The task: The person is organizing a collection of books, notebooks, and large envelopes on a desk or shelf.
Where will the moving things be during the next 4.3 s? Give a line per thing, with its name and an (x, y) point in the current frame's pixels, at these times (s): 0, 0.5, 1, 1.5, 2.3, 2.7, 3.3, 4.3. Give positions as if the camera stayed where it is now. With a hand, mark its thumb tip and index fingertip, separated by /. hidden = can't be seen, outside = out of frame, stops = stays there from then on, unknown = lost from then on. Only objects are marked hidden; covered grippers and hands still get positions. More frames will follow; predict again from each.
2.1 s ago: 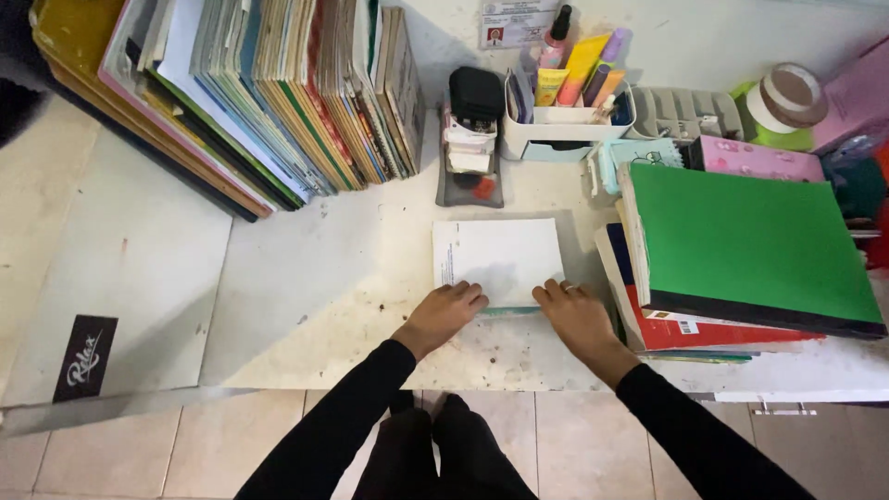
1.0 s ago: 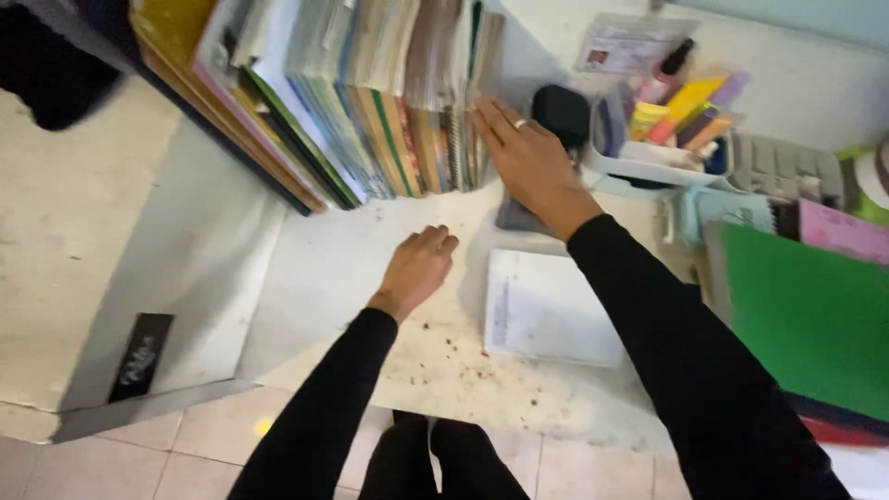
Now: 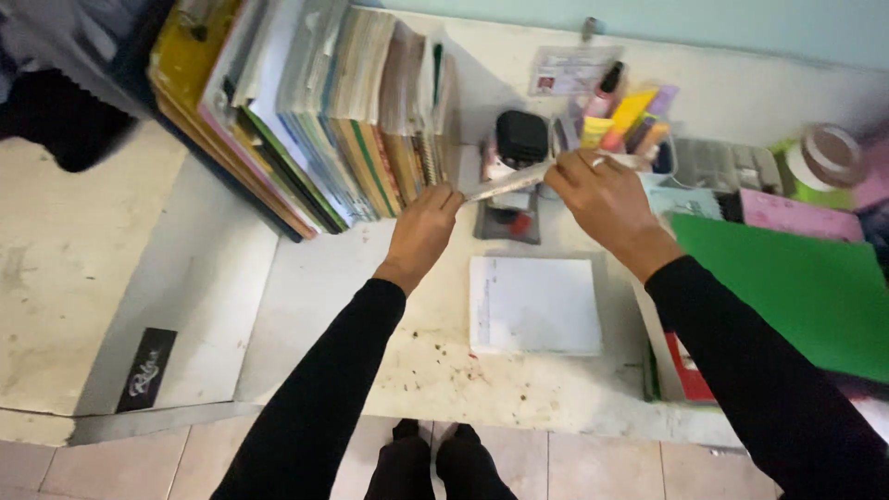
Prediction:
white notebook with printed text box: (511, 181) (533, 298) (532, 303) (530, 312) (527, 314) (527, 314) (527, 314) hidden
brown notebook with barcode stickers: (449, 125) (449, 125) (449, 125) (449, 125) (447, 134) (483, 135) (522, 220) (524, 323)
left hand: (449, 215)/(457, 199) (494, 345)/(514, 334) (488, 335)/(500, 326) (474, 309)/(482, 302) (423, 272)/(427, 268) (425, 258)/(424, 250) (452, 234)/(457, 224) (472, 377)/(492, 369)
right hand: (566, 184)/(556, 176) (591, 341)/(585, 330) (572, 313)/(567, 302) (544, 278)/(544, 274) (457, 169)/(435, 143) (475, 168)/(472, 162) (576, 225)/(566, 215) (564, 393)/(565, 366)

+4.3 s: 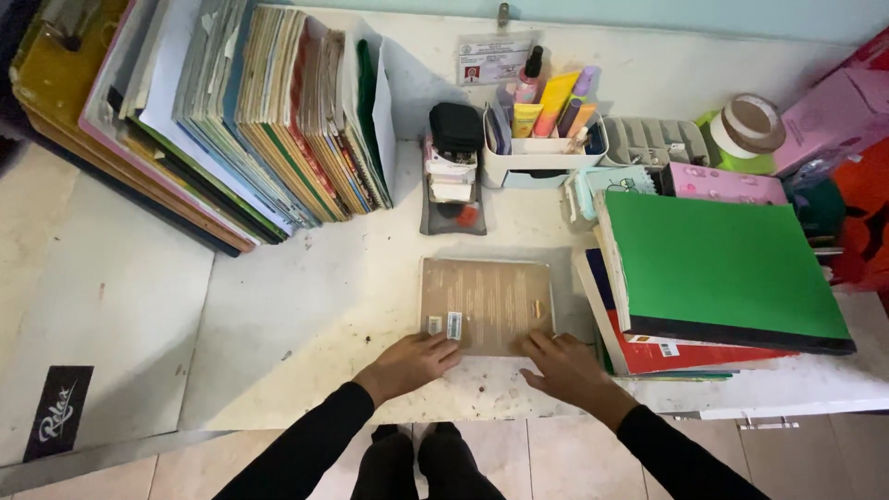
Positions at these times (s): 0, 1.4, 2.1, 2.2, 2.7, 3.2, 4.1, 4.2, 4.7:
translucent zip pouch with green contents: (375, 118) (358, 89) (409, 88) (423, 90) (491, 265) (492, 292) (487, 297) stops
light green spiral notebook: hidden hidden (369, 123) (369, 123) (369, 123) (369, 123) (381, 126) (383, 124) (414, 134)
left hand: (437, 364)/(457, 353) (358, 245)/(358, 243) (419, 194)/(386, 149) (421, 201)/(392, 154) (446, 303)/(459, 291) (444, 347)/(457, 326) (377, 285)/(371, 284) (372, 282)/(367, 282) (382, 264)/(367, 238)
right hand: (529, 368)/(527, 341) (385, 137)/(356, 119) (439, 91)/(436, 94) (454, 104)/(451, 103) (550, 291)/(537, 273) (540, 327)/(533, 315) (393, 172)/(372, 147) (383, 166)/(359, 141) (407, 153)/(401, 146)

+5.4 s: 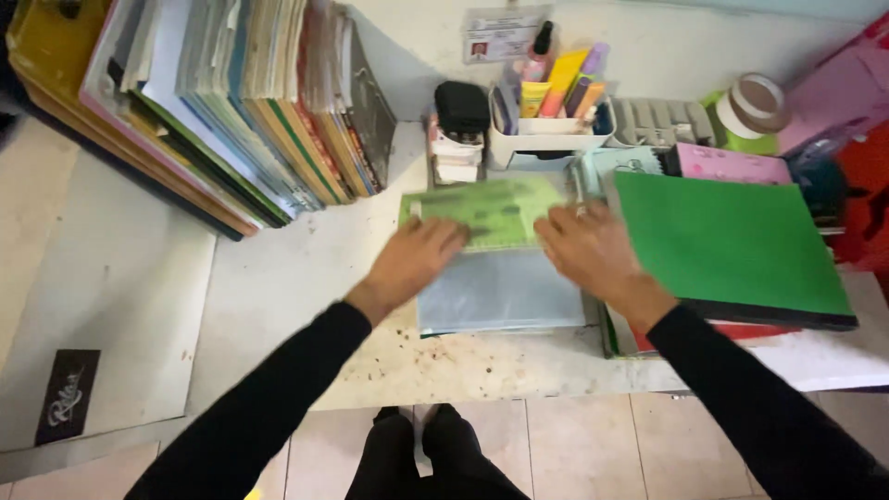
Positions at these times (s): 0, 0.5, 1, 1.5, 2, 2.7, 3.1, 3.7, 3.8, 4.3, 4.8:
light green spiral notebook: (483, 215) (487, 268) (493, 272) (497, 282) (497, 282) (497, 282) (497, 282) hidden hidden hidden hidden
gray spiral notebook: (369, 108) (369, 108) (369, 108) (369, 108) (365, 96) (409, 157) (502, 212) (491, 278) stops
left hand: (440, 255)/(461, 234) (448, 322)/(474, 297) (439, 315)/(443, 299) (362, 257)/(366, 245) (360, 257)/(365, 243) (367, 194)/(364, 167) (447, 242)/(463, 228) (452, 329)/(471, 316) (453, 329)/(469, 316) (414, 283)/(421, 275) (352, 241)/(350, 239)
right hand: (549, 238)/(549, 230) (557, 309)/(542, 298) (521, 290)/(521, 284) (404, 157)/(389, 139) (394, 137)/(374, 123) (452, 130)/(441, 119) (576, 231)/(579, 223) (563, 319)/(549, 303) (562, 318)/(546, 304) (466, 254)/(467, 243) (367, 131)/(336, 109)

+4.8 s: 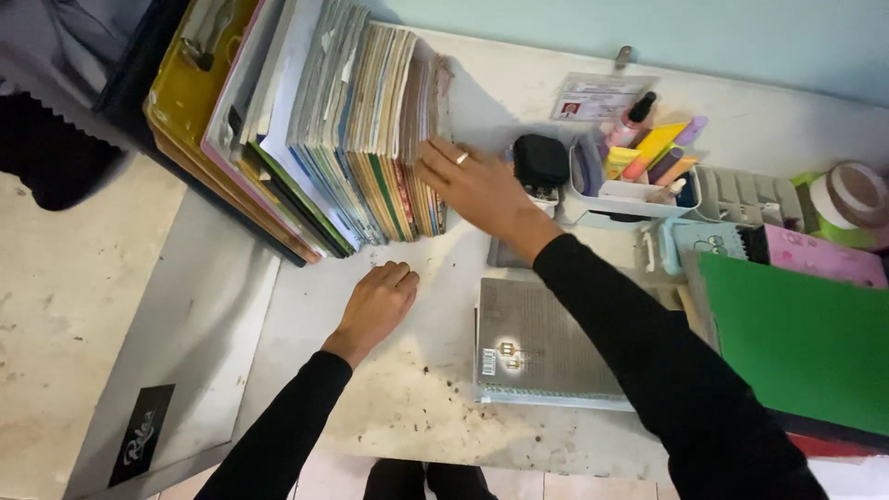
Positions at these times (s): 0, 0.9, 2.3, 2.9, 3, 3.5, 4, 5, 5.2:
blue and black illustrated book: (442, 132) (519, 207) (549, 348) (554, 349) (554, 349) (554, 349) (554, 349) hidden hidden
tan printed booklet: hidden (439, 151) (439, 151) (439, 151) (439, 151) (447, 153) (468, 188) (549, 334) (549, 336)
left hand: (412, 288)/(409, 286) (434, 240)/(443, 224) (489, 397)/(497, 384) (408, 309)/(408, 309) (406, 309)/(408, 305) (413, 303)/(416, 298) (427, 262)/(418, 235) (482, 389)/(503, 376) (483, 396)/(502, 384)
right hand: (447, 185)/(421, 161) (596, 209)/(595, 205) (579, 396)/(580, 385) (460, 236)/(444, 199) (455, 221)/(435, 180) (468, 209)/(449, 182) (507, 180)/(498, 173) (614, 389)/(608, 378) (611, 393)/(604, 381)

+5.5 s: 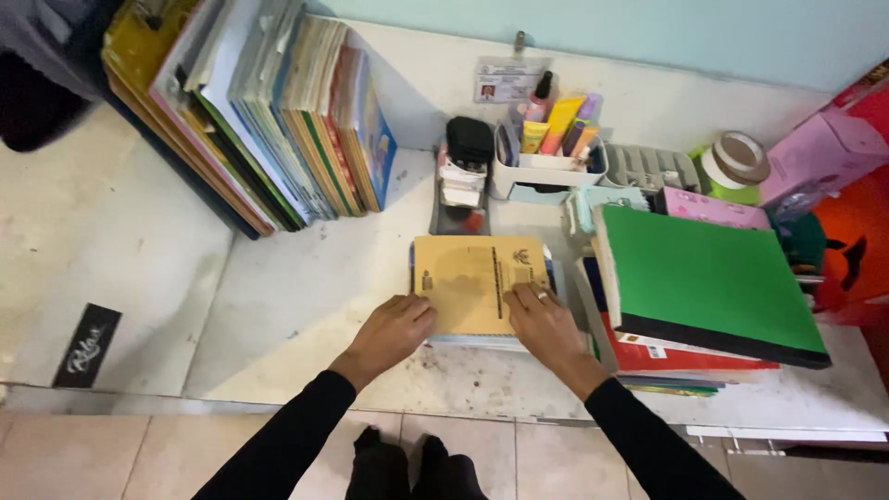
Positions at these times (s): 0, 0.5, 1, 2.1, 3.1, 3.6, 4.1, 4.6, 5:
blue, pink and yellow notebook: (378, 136) (378, 136) (372, 125) (396, 185) (468, 276) (466, 279) (459, 271) stops
tan printed booklet: hidden hidden hidden (354, 126) (354, 126) (354, 126) (354, 126) (359, 123) (378, 122)
left hand: (424, 329)/(428, 319) (354, 268)/(354, 264) (337, 257)/(339, 249) (370, 213)/(357, 179) (427, 326)/(446, 314) (432, 337)/(438, 321) (357, 249)/(355, 249) (346, 247)/(348, 244) (364, 231)/(362, 226)
right hand: (516, 309)/(513, 298) (409, 194)/(388, 161) (392, 176)/(367, 141) (433, 152)/(419, 141) (524, 322)/(525, 314) (514, 322)/(502, 309) (396, 199)/(386, 172) (394, 174)/(374, 134) (389, 169)/(384, 161)

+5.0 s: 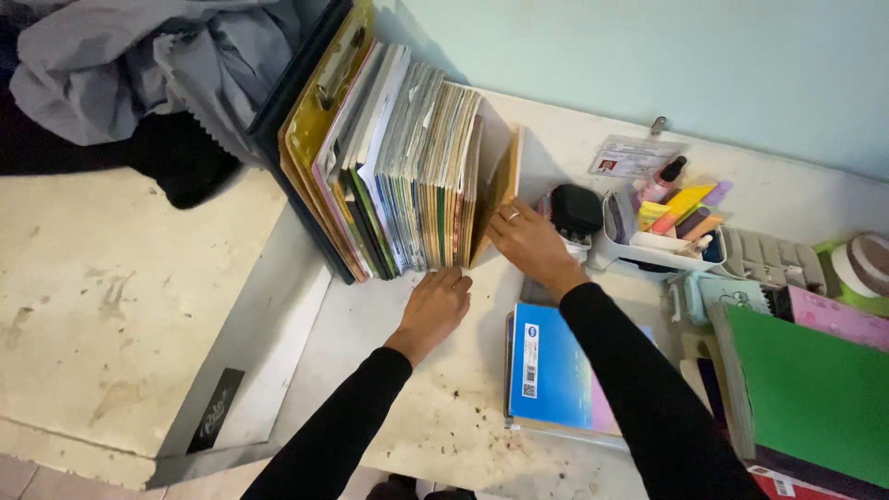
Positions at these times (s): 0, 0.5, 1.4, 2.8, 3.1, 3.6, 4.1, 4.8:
tan printed booklet: (500, 192) (562, 265) (576, 373) (579, 378) (579, 378) (579, 378) hidden hidden
tan printed booklet: (474, 187) (474, 187) (474, 187) (499, 200) (508, 219) (553, 290) (575, 366) (570, 377)
left hand: (467, 296)/(465, 291) (492, 286)/(503, 274) (525, 424)/(530, 402) (441, 308)/(440, 308) (466, 292)/(457, 262) (494, 304)/(500, 296) (521, 402)/(541, 392) (530, 427)/(527, 410)
right hand: (502, 238)/(497, 228) (627, 289)/(609, 265) (616, 442)/(614, 428) (509, 225)/(497, 208) (524, 226)/(511, 214) (608, 314)/(602, 303) (643, 421)/(642, 415) (626, 439)/(617, 400)

